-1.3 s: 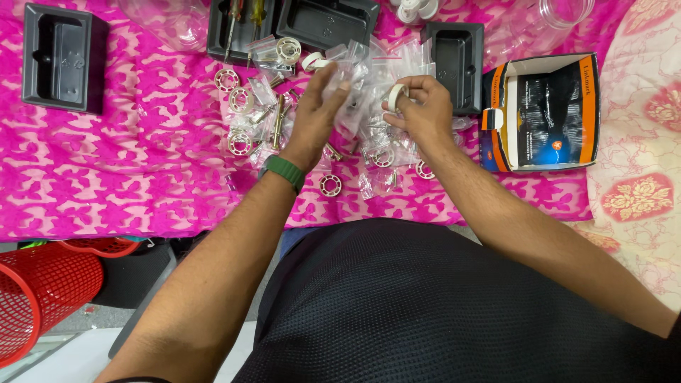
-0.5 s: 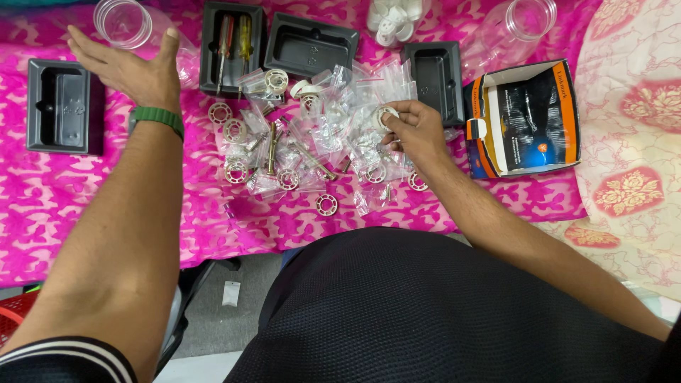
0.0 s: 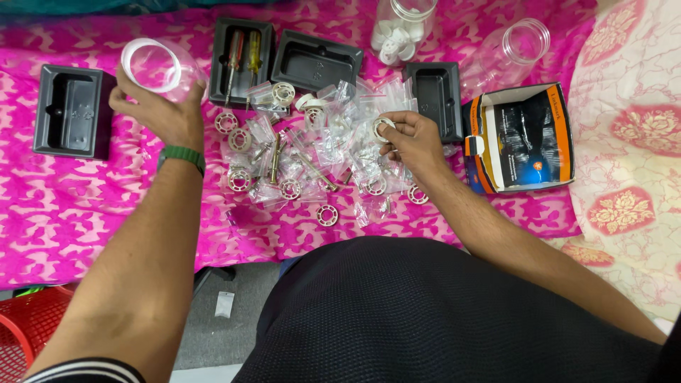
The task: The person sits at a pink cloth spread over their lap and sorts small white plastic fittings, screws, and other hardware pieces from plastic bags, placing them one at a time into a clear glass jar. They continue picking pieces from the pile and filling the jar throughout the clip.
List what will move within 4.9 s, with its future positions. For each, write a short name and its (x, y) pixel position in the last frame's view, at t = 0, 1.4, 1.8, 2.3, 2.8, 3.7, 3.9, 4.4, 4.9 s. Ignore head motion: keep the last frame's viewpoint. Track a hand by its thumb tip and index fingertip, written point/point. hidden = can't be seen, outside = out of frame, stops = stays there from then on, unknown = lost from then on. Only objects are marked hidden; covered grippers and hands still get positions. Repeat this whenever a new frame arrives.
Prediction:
clear plastic jar: (163, 72) (359, 134) (364, 137) (361, 139) (344, 132) (361, 141) (360, 138) (356, 130) (371, 132)
white plastic ring fitting: (383, 129) (397, 105) (390, 100) (381, 108) (389, 92) (369, 127) (364, 122) hidden hidden
left hand: (200, 82)/(118, 67) (369, 162)/(316, 113) (373, 166)/(323, 118) (372, 168)/(325, 120) (360, 158)/(311, 108) (375, 169)/(336, 111) (374, 166)/(334, 110) (372, 161)/(325, 107) (378, 166)/(339, 106)
right hand: (382, 127)/(381, 122) (409, 98)/(398, 91) (399, 103)/(395, 87) (394, 102)/(390, 101) (401, 95)/(401, 85) (372, 122)/(373, 106) (374, 123)/(373, 107) (367, 129)/(376, 96) (358, 154)/(374, 101)

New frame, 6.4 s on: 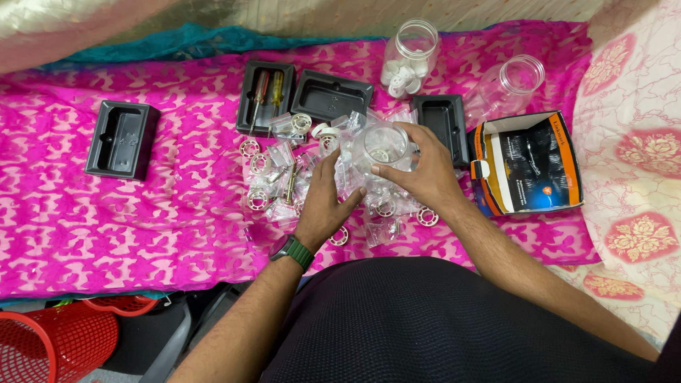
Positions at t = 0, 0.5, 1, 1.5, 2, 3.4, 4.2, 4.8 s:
white plastic ring fitting: (301, 122) (301, 122) (301, 122) (301, 122) (295, 133) (347, 145) (372, 138) (375, 156)
left hand: (364, 192)/(335, 147) (346, 184)/(321, 147) (330, 179)/(304, 148) (320, 160)/(311, 136) (310, 165)/(306, 147) (343, 146)/(340, 130) (357, 137)/(350, 131) (369, 137)/(364, 125)

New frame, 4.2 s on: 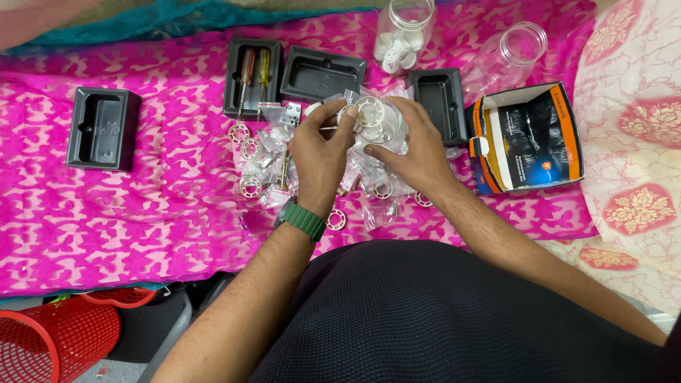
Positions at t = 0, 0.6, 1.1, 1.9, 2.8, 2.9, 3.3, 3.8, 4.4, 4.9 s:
clear plastic jar: (378, 126) (378, 128) (367, 121) (262, 151) (311, 136) (318, 130) (343, 134) (347, 133) (353, 135) (358, 134)
white plastic ring fitting: (369, 112) (373, 131) hidden hidden hidden hidden hidden hidden hidden hidden
white plastic ring fitting: (313, 109) (313, 109) (313, 109) (297, 114) (358, 99) (373, 95) (365, 96) (366, 94) hidden hidden
white plastic ring fitting: hidden hidden hidden hidden (347, 107) (361, 102) (351, 109) hidden hidden hidden
left hand: (351, 112)/(344, 105) (365, 110)/(359, 98) (367, 167)/(329, 103) (296, 177)/(229, 149) (334, 170)/(274, 124) (338, 166)/(281, 118) (361, 170)/(309, 115) (368, 168)/(313, 111) (369, 172)/(317, 113) (266, 189)/(239, 163)
right hand: (366, 151)/(385, 99) (364, 153)/(384, 99) (362, 138)/(388, 98) (314, 141)/(301, 126) (350, 106)/(364, 81) (363, 98)/(371, 80) (361, 111)/(367, 79) (366, 111)/(368, 89) (340, 160)/(362, 92) (349, 161)/(364, 100)

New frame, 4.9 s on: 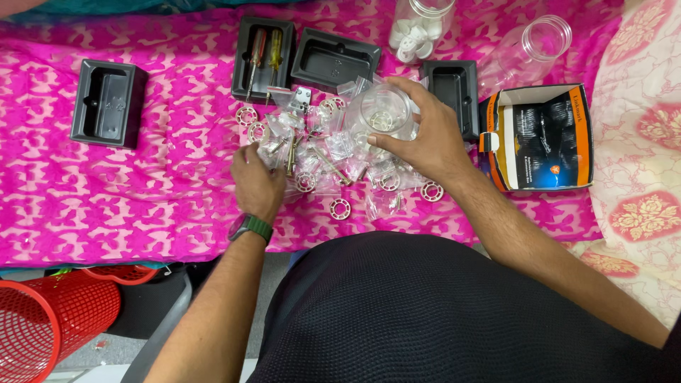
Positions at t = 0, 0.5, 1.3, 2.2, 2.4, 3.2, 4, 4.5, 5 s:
clear plastic jar: (381, 117) (383, 120) (388, 126) (402, 126) (408, 126) (409, 116) (387, 108) (385, 109) (377, 118)
white plastic ring fitting: (258, 163) (260, 155) (392, 118) (410, 124) (417, 123) (405, 120) hidden hidden hidden
left hand: (280, 170)/(254, 142) (273, 153)/(252, 139) (404, 131)/(395, 96) (411, 143)/(405, 100) (415, 142)/(410, 94) (416, 129)/(414, 81) (393, 124)/(352, 79) (334, 127)/(311, 112) (282, 143)/(269, 127)
right hand: (369, 144)/(389, 81) (371, 148)/(391, 86) (375, 157)/(389, 98) (396, 150)/(398, 91) (402, 149)/(404, 92) (403, 138)/(409, 78) (387, 129)/(404, 74) (382, 125)/(407, 72) (374, 143)/(394, 84)

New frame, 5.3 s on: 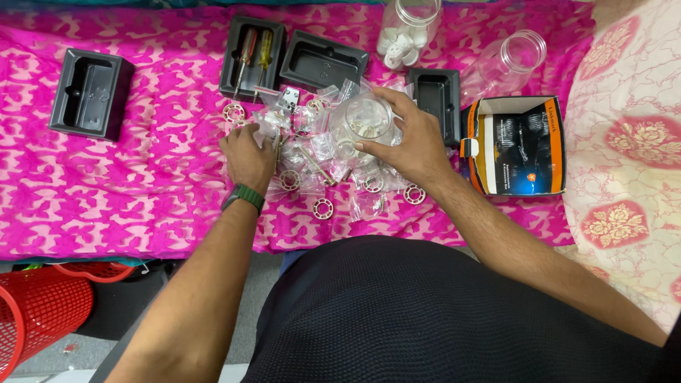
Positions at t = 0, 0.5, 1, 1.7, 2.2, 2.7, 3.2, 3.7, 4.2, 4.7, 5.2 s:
clear plastic jar: (362, 127) (373, 123) (366, 127) (368, 127) (378, 123) (352, 134) (269, 124) stops
white plastic ring fitting: (268, 123) (358, 111) hidden hidden hidden hidden hidden hidden hidden hidden hidden
white plastic ring fitting: (234, 113) (234, 113) (240, 106) (251, 118) (375, 114) hidden hidden hidden hidden hidden hidden
left hand: (267, 141)/(254, 126) (355, 120)/(345, 94) (269, 124)/(261, 109) (263, 117)/(255, 108) (373, 117)/(361, 92) (366, 149)/(334, 97) (279, 128)/(238, 103) (286, 131)/(241, 102) stops
right hand: (358, 150)/(376, 92) (358, 148)/(375, 90) (361, 152)/(375, 92) (363, 153)/(378, 95) (363, 149)/(380, 89) (356, 160)/(350, 99) (326, 141)/(313, 102) (322, 140)/(317, 112) (316, 135)/(314, 114) (318, 137)/(316, 122) (317, 142)/(312, 131)

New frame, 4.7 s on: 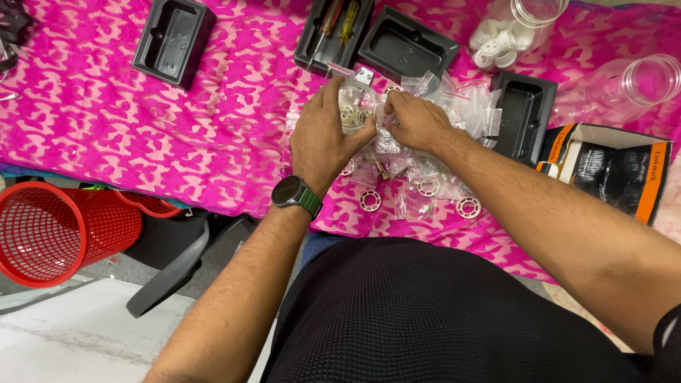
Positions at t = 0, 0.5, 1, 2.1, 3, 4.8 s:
clear plastic jar: (355, 109) (357, 108) (360, 108) (386, 120) (419, 113) (488, 57)
white plastic ring fitting: (393, 93) (391, 101) (411, 100) (395, 105) hidden hidden
empty black plastic tray: (409, 48) (409, 48) (409, 48) (409, 48) (409, 48) (360, 65)
left hand: (374, 119)/(338, 78) (374, 118)/(340, 76) (377, 120)/(343, 76) (408, 144)/(380, 87) (436, 141)/(399, 79) (366, 111)/(372, 91)
right hand: (391, 127)/(393, 112) (387, 132)/(384, 120) (423, 97)/(432, 83) (406, 118)/(407, 87) (410, 140)/(437, 79) (500, 51)/(540, 16)

